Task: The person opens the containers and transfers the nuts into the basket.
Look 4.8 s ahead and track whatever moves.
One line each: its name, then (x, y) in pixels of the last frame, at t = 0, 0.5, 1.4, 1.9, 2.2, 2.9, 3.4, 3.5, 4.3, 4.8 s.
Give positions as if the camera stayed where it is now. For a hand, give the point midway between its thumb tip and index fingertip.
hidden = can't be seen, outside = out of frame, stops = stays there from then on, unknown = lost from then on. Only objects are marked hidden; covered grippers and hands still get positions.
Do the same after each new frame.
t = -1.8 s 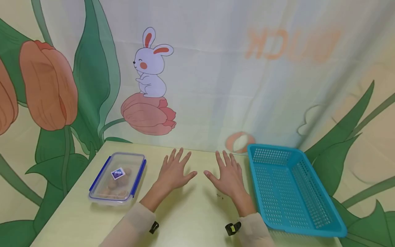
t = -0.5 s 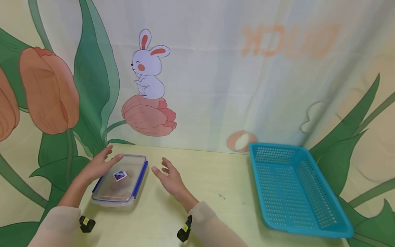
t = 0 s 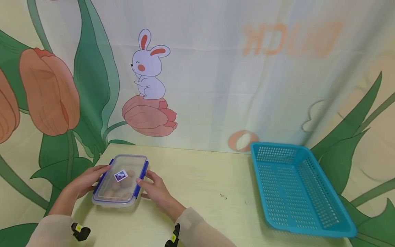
clear plastic container with blue latches: (122, 183) (122, 184) (159, 178) (190, 179) (199, 183) (205, 185) stops
clear blue-rimmed lid with diamond label: (121, 178) (121, 180) (159, 172) (190, 173) (199, 177) (205, 180) stops
left hand: (116, 163) (119, 167) (150, 160) (178, 161) (186, 165) (192, 167) stops
right hand: (147, 170) (145, 177) (179, 165) (206, 166) (214, 170) (220, 172) (221, 168) stops

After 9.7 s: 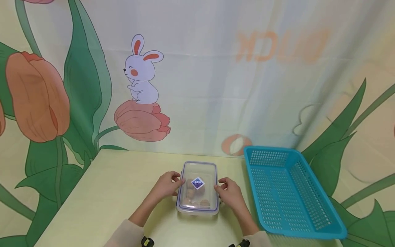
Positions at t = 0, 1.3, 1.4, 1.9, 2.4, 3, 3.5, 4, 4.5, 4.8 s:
clear blue-rimmed lid with diamond label: (198, 186) (198, 185) (198, 184) (194, 181) (179, 171) (161, 161) (154, 156) (151, 158) (148, 170) (143, 172)
left hand: (184, 174) (184, 176) (184, 176) (179, 173) (167, 163) (149, 152) (139, 143) (135, 147) (135, 157) (132, 163)
right hand: (216, 179) (214, 179) (214, 179) (210, 177) (198, 167) (181, 164) (175, 159) (176, 161) (172, 167) (167, 168)

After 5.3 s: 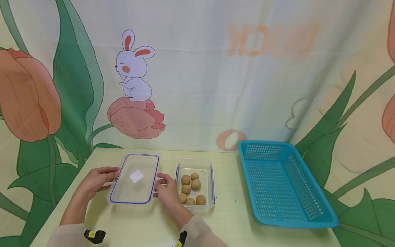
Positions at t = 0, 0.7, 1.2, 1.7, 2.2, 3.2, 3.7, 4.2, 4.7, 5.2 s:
clear blue-rimmed lid with diamond label: (135, 178) (135, 186) (134, 189) stops
left hand: (125, 168) (124, 175) (124, 178) (124, 178) (124, 174) (172, 164) (179, 163) stops
right hand: (159, 175) (158, 184) (158, 186) (158, 186) (153, 187) (192, 169) (193, 175) (193, 178) stops

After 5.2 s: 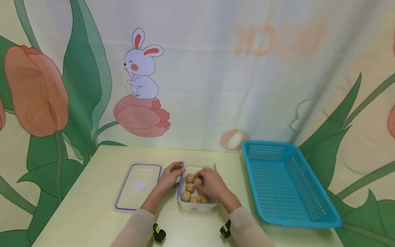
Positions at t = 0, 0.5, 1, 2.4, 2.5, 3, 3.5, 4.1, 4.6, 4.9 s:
walnut: (198, 182) (198, 181) (199, 178) (257, 158) (256, 157) (254, 160) (294, 186) stops
right hand: (196, 177) (196, 175) (198, 173) (253, 154) (253, 154) (249, 157) (250, 155) (229, 145) (194, 160) (190, 167)

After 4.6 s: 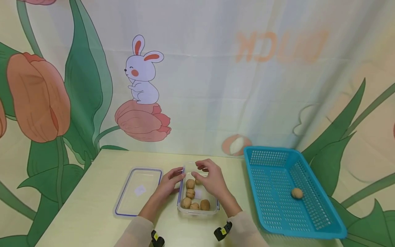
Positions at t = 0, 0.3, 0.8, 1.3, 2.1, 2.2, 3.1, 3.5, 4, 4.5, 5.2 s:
walnut: (190, 184) (190, 184) (190, 184) (188, 185) (188, 187) (189, 185) (240, 158) (255, 159) (256, 166) (255, 169) (256, 178)
right hand: (194, 165) (190, 172) (191, 176) (190, 180) (189, 180) (189, 179) (237, 155) (252, 156) (252, 162) (252, 164) (247, 156)

